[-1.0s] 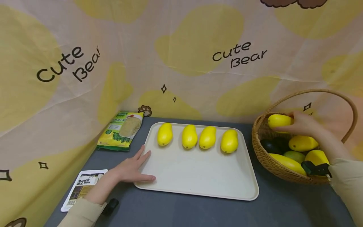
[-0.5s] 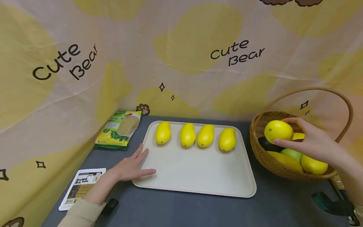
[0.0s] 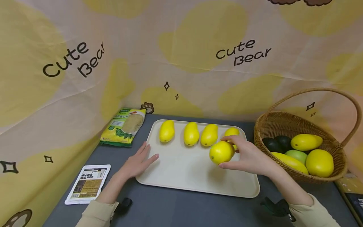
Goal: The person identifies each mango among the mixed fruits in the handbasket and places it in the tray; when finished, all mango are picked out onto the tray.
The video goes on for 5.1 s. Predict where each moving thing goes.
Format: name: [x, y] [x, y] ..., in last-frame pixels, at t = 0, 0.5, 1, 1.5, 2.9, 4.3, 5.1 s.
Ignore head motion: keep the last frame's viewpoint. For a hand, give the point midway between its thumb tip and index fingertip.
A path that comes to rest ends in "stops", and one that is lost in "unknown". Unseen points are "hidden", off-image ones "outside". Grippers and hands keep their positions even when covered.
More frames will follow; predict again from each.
yellow mango: [222, 153] [183, 162] [164, 167] [162, 169] [158, 170] stops
left hand: [151, 151] [147, 146] [146, 146] [146, 145] [145, 145] [148, 149] [149, 150]
right hand: [219, 153] [180, 162] [160, 166] [155, 169] [153, 167] [197, 152] unknown

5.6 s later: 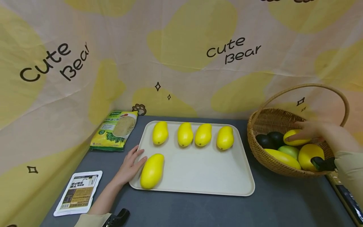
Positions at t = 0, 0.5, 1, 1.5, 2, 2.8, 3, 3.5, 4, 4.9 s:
yellow mango: [296, 137] [295, 137] [292, 130] [276, 129] [238, 145] [194, 167] [188, 168] [182, 171] stops

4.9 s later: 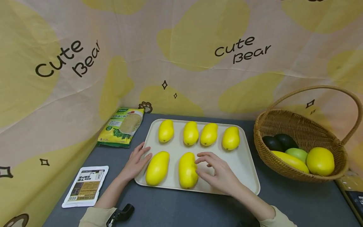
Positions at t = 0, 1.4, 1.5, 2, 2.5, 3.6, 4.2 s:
yellow mango: [320, 161] [319, 160] [319, 160] [317, 158] [315, 157] [274, 145] [235, 162]
right hand: [194, 168] [313, 155] [312, 155] [309, 155] [305, 155] [268, 145] [227, 164]

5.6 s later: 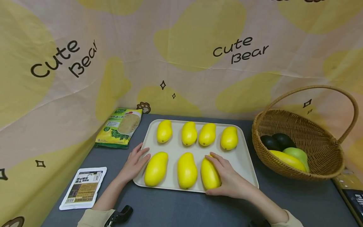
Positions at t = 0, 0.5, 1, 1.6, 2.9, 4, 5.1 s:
yellow mango: [288, 161] [288, 161] [288, 161] [288, 161] [288, 161] [289, 160] [280, 133]
right hand: [204, 174] [201, 174] [200, 175] [201, 174] [265, 140] [279, 160] [282, 130]

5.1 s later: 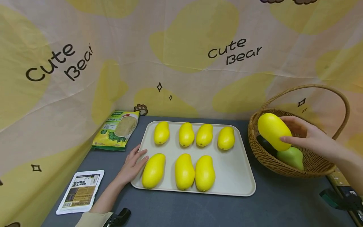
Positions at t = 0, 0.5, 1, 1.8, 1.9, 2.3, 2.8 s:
yellow mango: [275, 132] [249, 141] [239, 160] [232, 175] [231, 175] [229, 174] [228, 174]
right hand: [277, 129] [252, 137] [237, 155] [228, 165] [228, 166] [223, 162] [222, 160]

